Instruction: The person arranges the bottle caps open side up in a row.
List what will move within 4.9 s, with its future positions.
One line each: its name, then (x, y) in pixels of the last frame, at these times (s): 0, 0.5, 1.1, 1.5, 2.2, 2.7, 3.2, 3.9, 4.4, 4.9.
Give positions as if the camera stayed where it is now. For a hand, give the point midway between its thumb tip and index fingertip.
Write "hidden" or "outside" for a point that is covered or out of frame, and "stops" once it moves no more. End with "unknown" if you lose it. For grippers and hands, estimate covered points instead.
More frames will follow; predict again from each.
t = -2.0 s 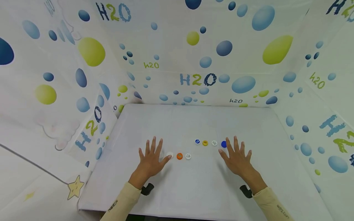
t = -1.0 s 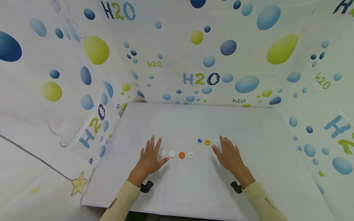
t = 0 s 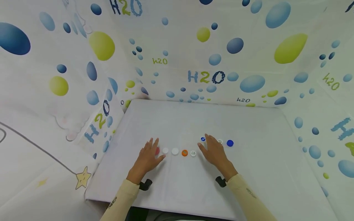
left hand: (157, 148) (154, 149) (151, 149) (151, 149) (149, 150) (149, 150) (150, 151) stops
right hand: (198, 139) (187, 141) (175, 142) (168, 143) (160, 145) (157, 147) (155, 148) stops

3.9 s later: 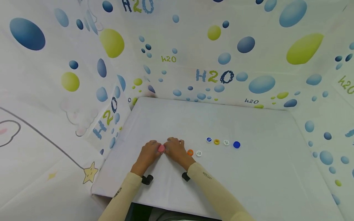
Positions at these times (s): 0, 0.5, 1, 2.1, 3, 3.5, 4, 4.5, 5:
left hand: (157, 149) (157, 150) (158, 149) (159, 149) (157, 148) (157, 149) (157, 150) (163, 148) (165, 152)
right hand: (159, 148) (159, 147) (159, 147) (158, 144) (159, 146) (159, 148) (160, 149) (165, 147) (168, 149)

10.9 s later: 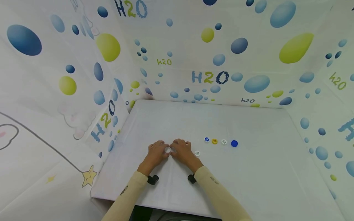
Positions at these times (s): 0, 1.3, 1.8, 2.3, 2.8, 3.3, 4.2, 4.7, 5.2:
left hand: (165, 150) (173, 151) stops
right hand: (166, 150) (175, 150) (176, 151) (176, 151) (175, 149) (175, 149) (177, 144) (177, 147) (177, 150)

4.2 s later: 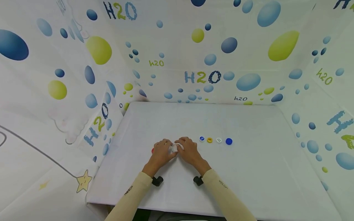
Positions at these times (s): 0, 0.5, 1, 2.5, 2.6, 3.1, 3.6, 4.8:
left hand: (171, 150) (170, 150) (170, 151) (176, 152) stops
right hand: (172, 144) (172, 148) (172, 150) (178, 151) stops

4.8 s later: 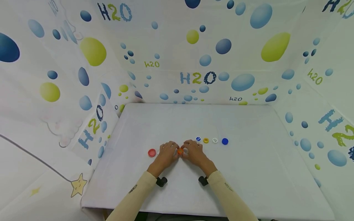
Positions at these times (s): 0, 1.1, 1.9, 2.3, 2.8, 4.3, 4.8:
left hand: (175, 152) (175, 151) (175, 152) (176, 152) (176, 153) (183, 153) (184, 153)
right hand: (177, 152) (176, 148) (177, 151) (177, 152) (177, 152) (184, 152) (184, 153)

